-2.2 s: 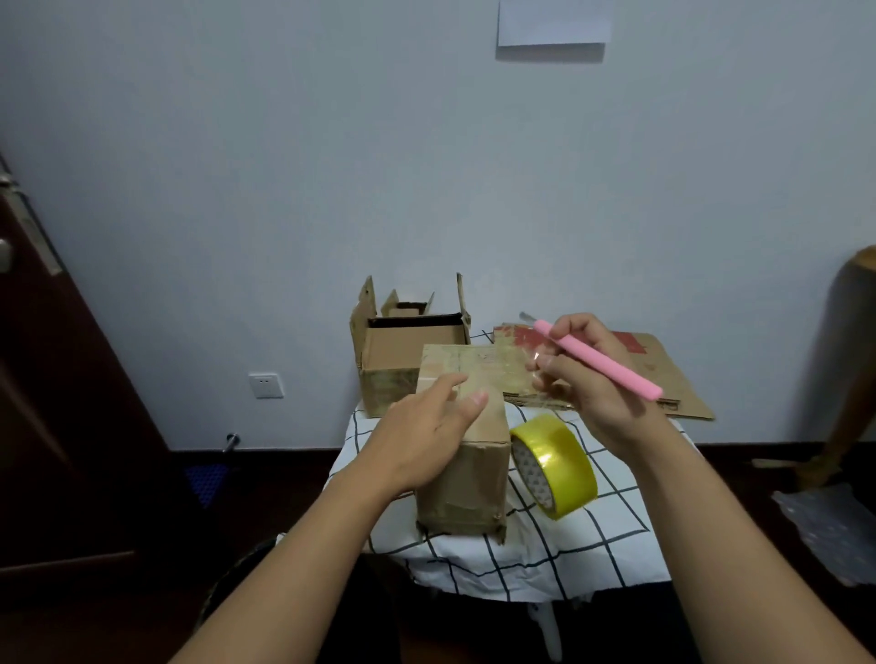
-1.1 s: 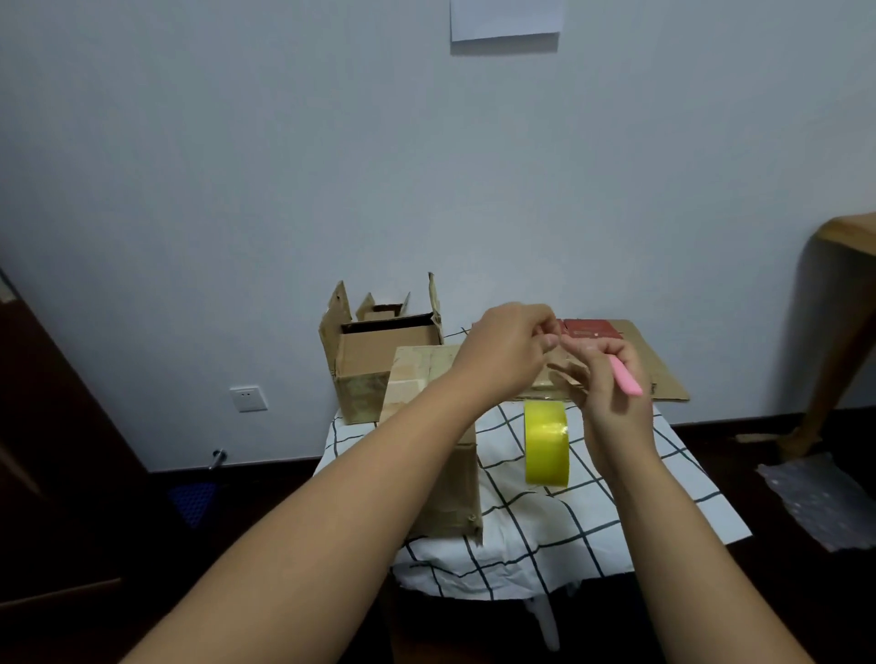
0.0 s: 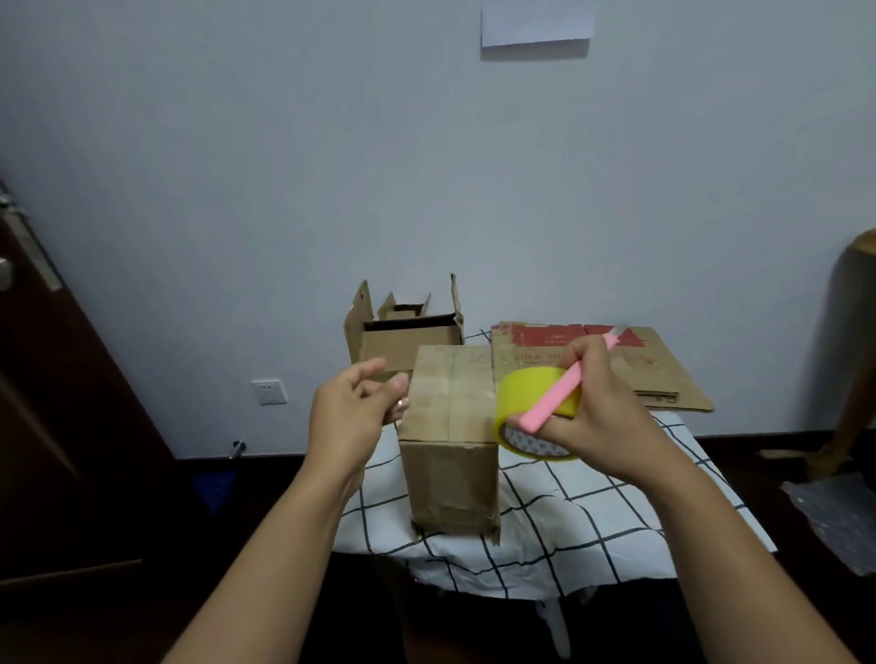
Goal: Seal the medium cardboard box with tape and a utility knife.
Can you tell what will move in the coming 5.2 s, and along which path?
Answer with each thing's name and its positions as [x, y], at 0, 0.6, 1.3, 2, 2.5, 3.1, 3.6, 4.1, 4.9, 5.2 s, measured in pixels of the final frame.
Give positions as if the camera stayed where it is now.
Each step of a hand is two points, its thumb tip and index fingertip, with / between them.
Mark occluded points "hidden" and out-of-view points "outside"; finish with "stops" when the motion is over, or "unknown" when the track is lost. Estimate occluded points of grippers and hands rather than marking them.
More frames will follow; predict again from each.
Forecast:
medium brown cardboard box: [450, 438] [450, 438] [450, 438] [451, 428] [454, 422] [441, 421] [435, 425] [431, 391] [393, 442] [393, 441]
yellow tape roll: [538, 413] [546, 444] [547, 454] [540, 458] [555, 455] [590, 467] [582, 477] [586, 457] [540, 491] [539, 494]
pink utility knife: [568, 383] [534, 391] [536, 402] [559, 419] [603, 450] [619, 442] [605, 442] [610, 426] [532, 442] [522, 401]
left hand: [404, 380]/[388, 362] [394, 426]/[386, 418] [394, 431]/[392, 423] [448, 470]/[477, 431] [470, 470]/[491, 431] [468, 464]/[480, 439] [464, 498]/[472, 455] [469, 421]/[476, 416] [437, 482]/[440, 466] [437, 484]/[441, 461]
right hand: [509, 427]/[563, 370] [489, 445]/[529, 395] [495, 455]/[527, 406] [522, 465]/[551, 417] [571, 457]/[600, 442] [624, 468]/[621, 437] [586, 461]/[602, 441] [592, 438]/[609, 420] [512, 459]/[537, 444] [491, 386]/[496, 403]

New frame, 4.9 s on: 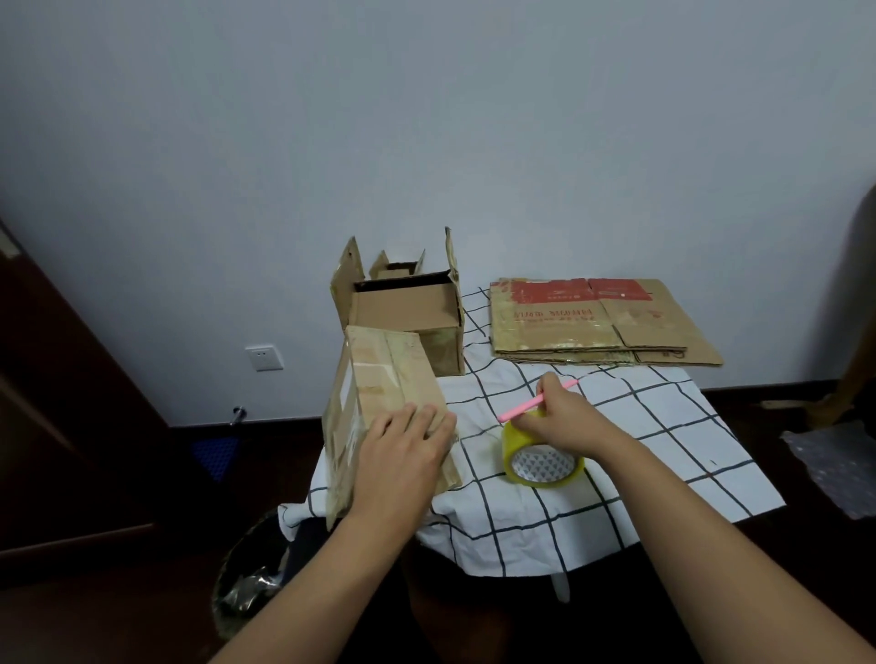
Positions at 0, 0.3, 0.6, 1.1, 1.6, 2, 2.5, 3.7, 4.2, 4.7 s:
yellow tape roll: [542, 452] [541, 455] [541, 455] [541, 455] [541, 455] [541, 455] [541, 455] [561, 453] [482, 401] [451, 406]
pink utility knife: [534, 403] [524, 360] [542, 355] [513, 353] [516, 356] [505, 360] [504, 364] [532, 384] [541, 336] [464, 353]
left hand: [434, 447]/[437, 430] [434, 449]/[438, 425] [431, 449]/[436, 427] [430, 446]/[435, 426] [439, 447]/[439, 426] [445, 442]/[442, 425] [444, 439]/[444, 420] [419, 426]/[418, 394] [407, 454]/[436, 414] [431, 433]/[416, 405]
right hand: [513, 421]/[539, 405] [490, 345]/[495, 364] [513, 338]/[492, 350] [477, 368]/[480, 388] [496, 357]/[488, 386] [481, 364]/[476, 395] [475, 375]/[470, 398] [513, 394]/[515, 381] [505, 342]/[531, 334] [425, 371]/[459, 344]

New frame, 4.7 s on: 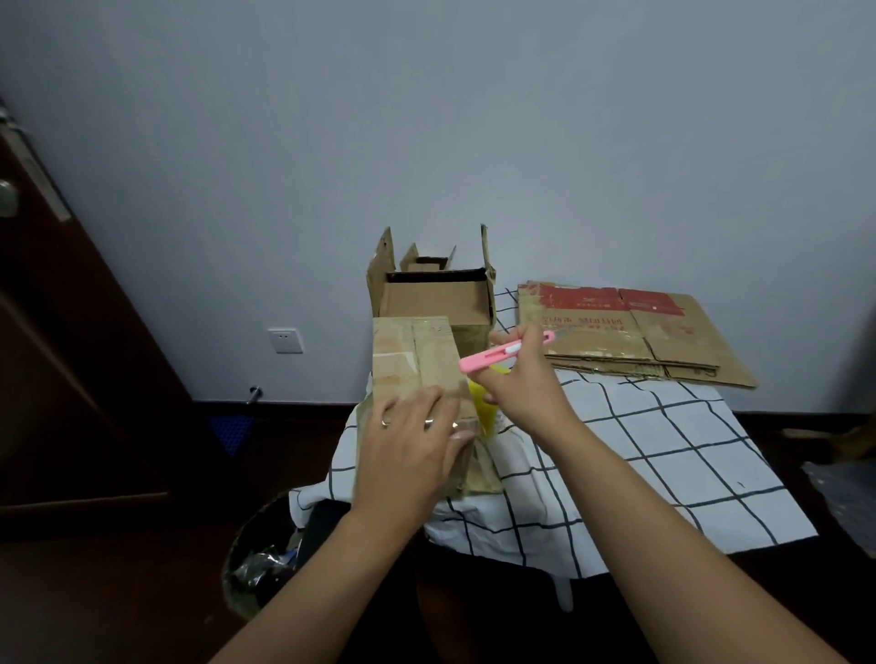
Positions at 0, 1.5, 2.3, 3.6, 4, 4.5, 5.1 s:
medium brown cardboard box: [419, 389] [412, 426] [408, 425] [403, 428] [405, 427] [407, 418] [407, 418]
yellow tape roll: [483, 404] [471, 417] [482, 411] [485, 409] [493, 411] stops
pink utility knife: [504, 352] [487, 427] [491, 437] [482, 427] [482, 427] [482, 428] [487, 446]
left hand: [466, 429]/[451, 399] [418, 444]/[402, 410] [352, 435]/[370, 415] [361, 458]/[368, 445] [377, 463]/[377, 431] [418, 456]/[419, 432] [414, 484]/[415, 433]
right hand: [464, 367]/[499, 342] [439, 449]/[480, 420] [463, 438]/[485, 429] [437, 434]/[475, 420] [436, 433]/[474, 421] [438, 431]/[476, 422] [455, 453]/[480, 442]

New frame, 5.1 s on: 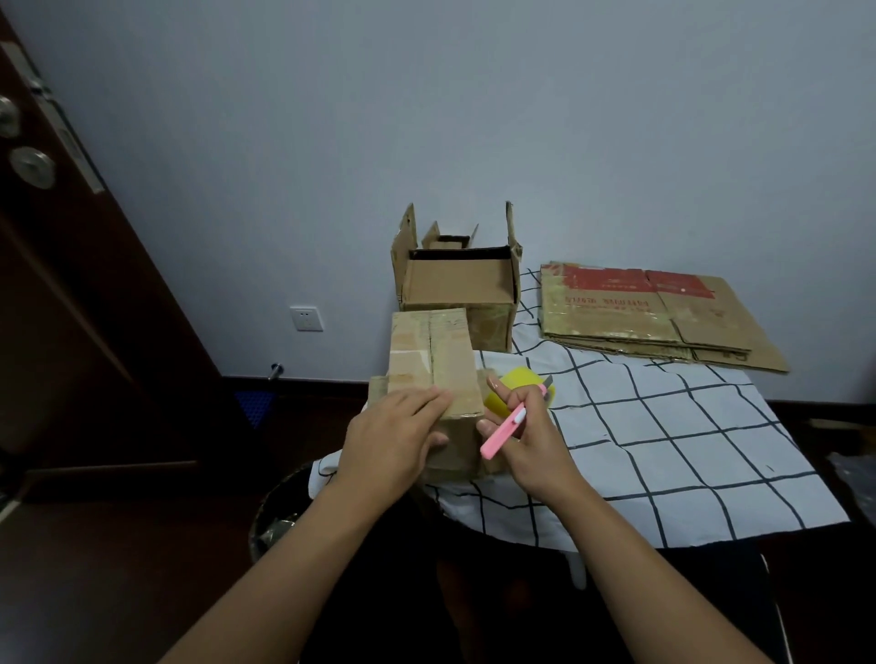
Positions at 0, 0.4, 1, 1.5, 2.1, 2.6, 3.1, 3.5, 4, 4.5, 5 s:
medium brown cardboard box: [435, 390] [440, 382] [423, 322] [479, 379] [463, 385] stops
yellow tape roll: [520, 390] [515, 402] [578, 379] [598, 420] [612, 421] [612, 420] [606, 423] [611, 422] [648, 430] [640, 445] [637, 444]
pink utility knife: [513, 420] [540, 398] [614, 352] [649, 369] [653, 381] [643, 393] [634, 416] [657, 411] [687, 404] [633, 407] [636, 396]
left hand: [439, 456]/[441, 407] [450, 449]/[441, 396] [367, 321]/[332, 293] [399, 411]/[406, 409] [383, 417]/[404, 417] [587, 429]/[601, 446] [613, 366]/[621, 377] [618, 374]/[626, 380] [614, 379]/[621, 388] [594, 409]/[591, 423] [605, 415]/[578, 415]
right hand: [481, 427]/[507, 416] [506, 401]/[536, 388] [593, 355]/[619, 342] [628, 377]/[656, 366] [650, 391]/[664, 376] [651, 404]/[651, 392] [649, 421]/[655, 406] [650, 423]/[667, 402] [691, 414]/[689, 394] [646, 423]/[640, 398] [640, 407]/[641, 391]

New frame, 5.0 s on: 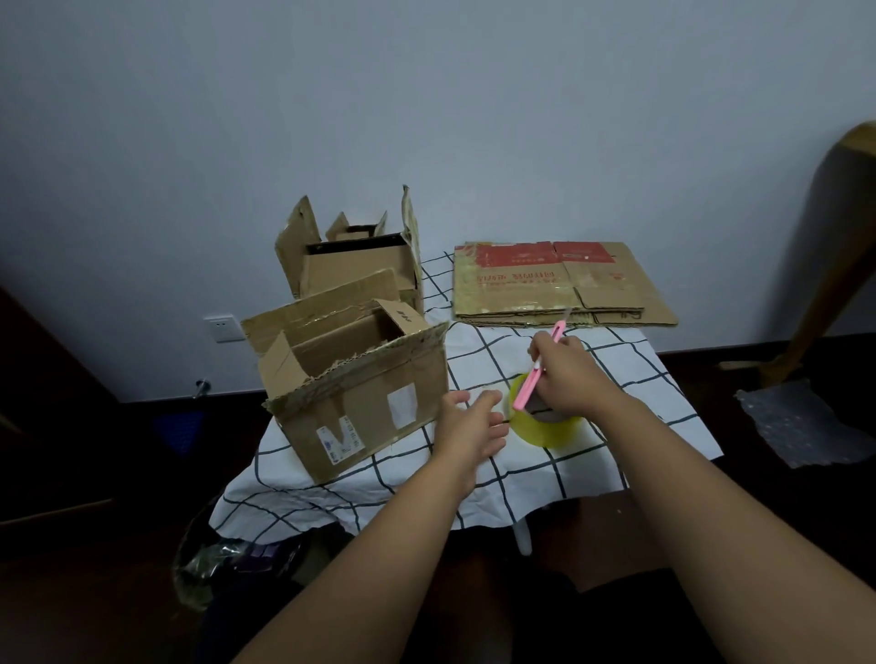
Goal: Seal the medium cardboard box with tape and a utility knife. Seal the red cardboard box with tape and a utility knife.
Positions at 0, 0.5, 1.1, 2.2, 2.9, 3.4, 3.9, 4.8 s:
medium brown cardboard box: [355, 378] [355, 378] [355, 378] [374, 320] [463, 104] [460, 71] [459, 163] [427, 239]
pink utility knife: [539, 366] [529, 364] [541, 378] [538, 393] stops
left hand: [498, 390]/[478, 393] [514, 401]/[526, 404] [507, 390]/[500, 383] [280, 313]/[281, 335] [377, 101]/[375, 110] [389, 20]/[381, 47] [392, 109]/[392, 128] [390, 179]/[385, 189]
right hand: [535, 376]/[535, 361] [546, 368]/[551, 347] [541, 382]/[566, 402] [464, 283]/[461, 298] [540, 97]/[525, 117] [524, 25]/[511, 49] [499, 102]/[489, 122] [464, 169]/[469, 183]

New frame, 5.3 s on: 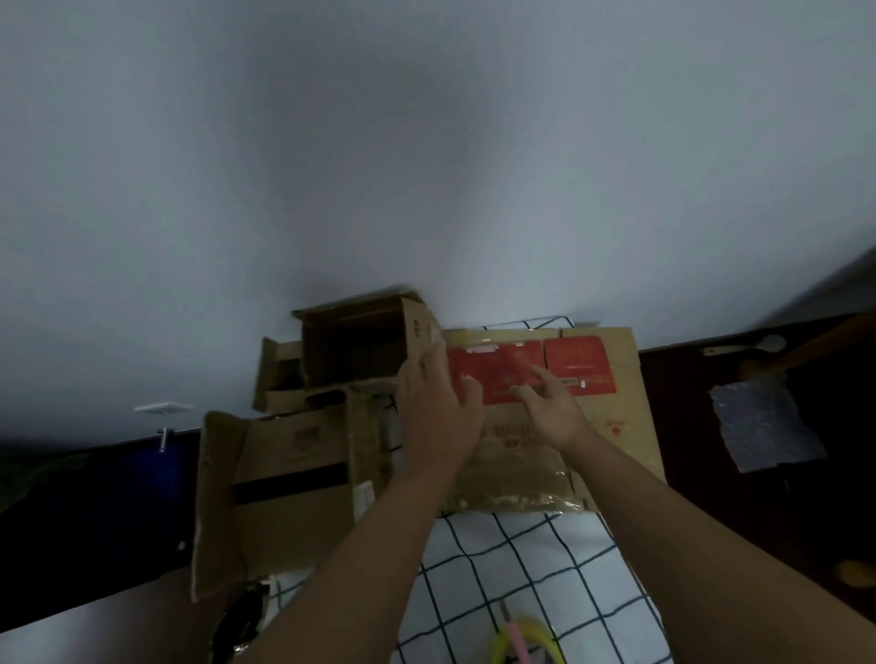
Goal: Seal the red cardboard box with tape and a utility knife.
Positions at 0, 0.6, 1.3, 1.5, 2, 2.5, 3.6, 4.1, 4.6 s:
flattened red-printed cardboard box: [547, 418] [541, 421] [573, 429] [590, 440] [581, 448] [581, 448] [625, 474] [498, 504] [561, 514]
left hand: [468, 373]/[440, 343] [486, 432]/[436, 432] [503, 424]/[469, 406] [515, 425]/[476, 406] [511, 456]/[461, 438] [510, 461]/[468, 435] [504, 540]/[439, 513] [334, 659]/[251, 607] [434, 642]/[356, 607]
right hand: [516, 383]/[527, 363] [597, 445]/[650, 433] [632, 447]/[701, 439] [650, 461]/[723, 458] [647, 488]/[688, 493] [654, 489]/[676, 505] [732, 543]/[783, 565] [651, 575]/[694, 562] [688, 560]/[711, 531]

